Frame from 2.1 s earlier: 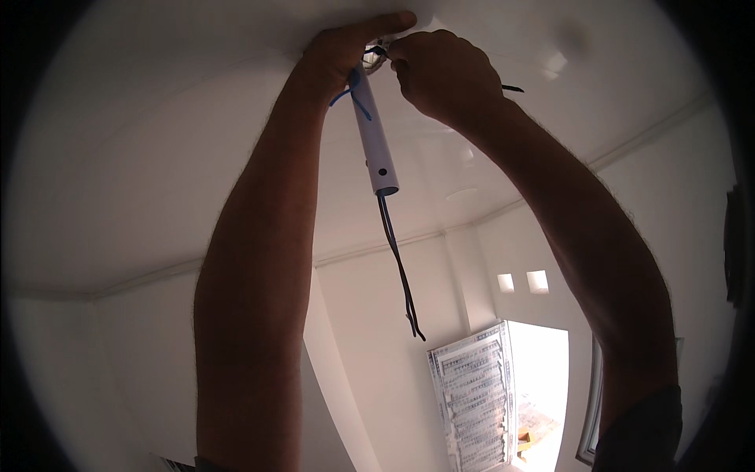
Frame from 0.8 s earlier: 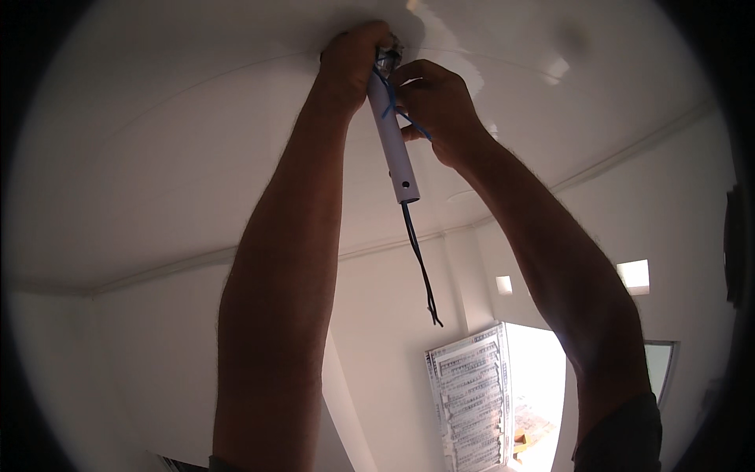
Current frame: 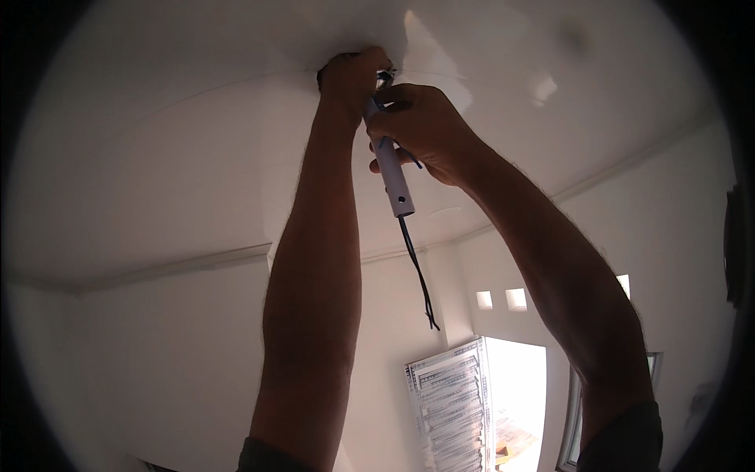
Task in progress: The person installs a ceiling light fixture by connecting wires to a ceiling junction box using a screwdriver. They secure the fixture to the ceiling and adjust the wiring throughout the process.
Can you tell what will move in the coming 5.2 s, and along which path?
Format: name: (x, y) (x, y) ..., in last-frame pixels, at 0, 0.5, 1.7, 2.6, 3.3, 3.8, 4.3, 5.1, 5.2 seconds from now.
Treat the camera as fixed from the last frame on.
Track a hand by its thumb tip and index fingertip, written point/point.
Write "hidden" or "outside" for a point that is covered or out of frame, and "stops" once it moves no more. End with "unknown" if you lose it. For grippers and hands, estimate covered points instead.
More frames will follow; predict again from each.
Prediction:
white fixture tube with dangling wires: (388, 159) (410, 157) (406, 156) (408, 157) (420, 146) (435, 141) (429, 136) stops
blue wire: (402, 147) (433, 153) (430, 150) (433, 152) hidden hidden hidden hidden hidden
left hand: (388, 69)/(382, 72) (394, 59)/(394, 67) (360, 73)/(357, 72) (372, 65)/(368, 62) (373, 57)/(384, 57) (384, 56)/(396, 57) (373, 60)/(384, 53) (367, 69)/(384, 64) (368, 70)/(387, 67)
right hand: (374, 129)/(373, 116) (392, 128)/(387, 114) (389, 124)/(382, 112) (384, 123)/(383, 121) (396, 117)/(391, 113) (409, 113)/(408, 112) (407, 114)/(406, 112) stops

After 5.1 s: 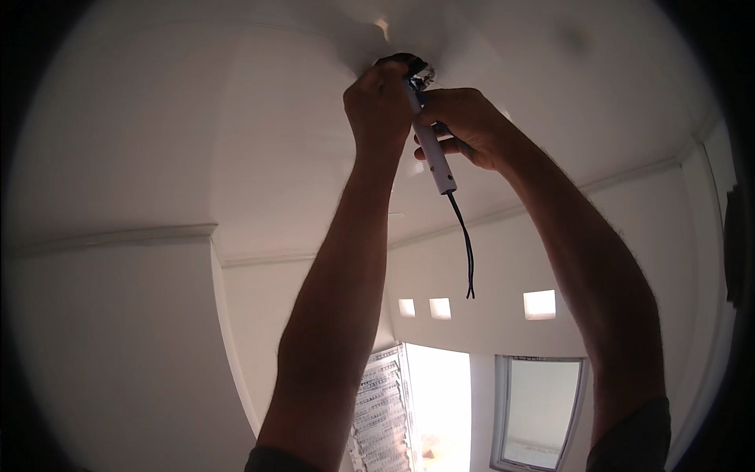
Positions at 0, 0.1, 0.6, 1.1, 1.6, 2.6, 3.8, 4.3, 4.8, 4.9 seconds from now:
white fixture tube with dangling wires: (429, 142) (430, 140) (425, 143) (425, 148) (420, 143) (406, 154) (411, 147) (428, 141) (420, 146) (423, 146)
blue wire: hidden hidden hidden hidden hidden (407, 100) (422, 100) (431, 94) (429, 102) (430, 100)
black wire: hidden hidden hidden (392, 72) (383, 86) (424, 139) (428, 153) (397, 90) stops
left hand: (393, 69)/(405, 69) (392, 69)/(406, 72) (396, 72)/(402, 81) (398, 79)/(392, 78) (386, 97)/(376, 94) (412, 107)/(407, 114) (386, 97)/(410, 105) (406, 115)/(405, 119) (376, 86)/(373, 90) (378, 88)/(375, 87)
right hand: (417, 121)/(417, 119) (417, 120)/(416, 118) (413, 122)/(411, 120) (412, 122)/(409, 122) (412, 123)/(407, 119) (411, 121)/(411, 132) (427, 120)/(420, 127) (447, 113)/(448, 127) (439, 122)/(443, 131) (439, 124)/(443, 133)

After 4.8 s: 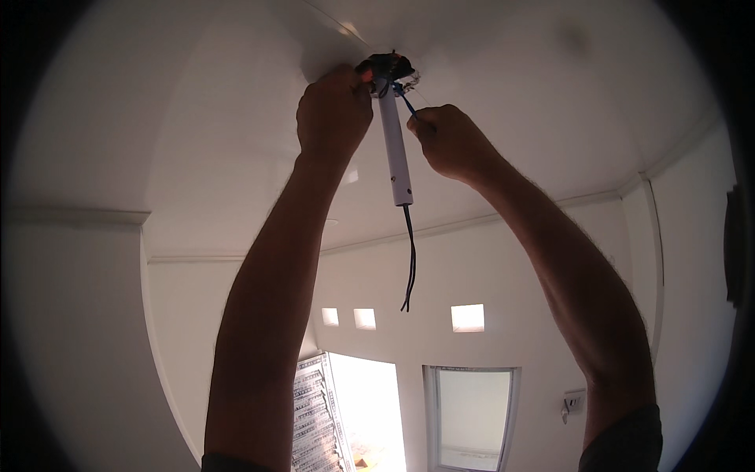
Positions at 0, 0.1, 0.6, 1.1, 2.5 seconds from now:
white fixture tube with dangling wires: (394, 146) (398, 147) (391, 158) (372, 162) (416, 170)
blue wire: (410, 107) (412, 106) (407, 103) (409, 105) (427, 123)
black wire: (376, 86) (381, 89) (334, 129) hidden (355, 118)
left hand: (366, 83)/(360, 86) (369, 85)/(364, 83) (402, 109)/(386, 74) (395, 115)/(380, 89) (408, 113)/(376, 79)
right hand: (417, 127)/(416, 136) (417, 129)/(417, 138) (415, 126)/(414, 143) (410, 125)/(399, 130) (413, 97)/(414, 100)

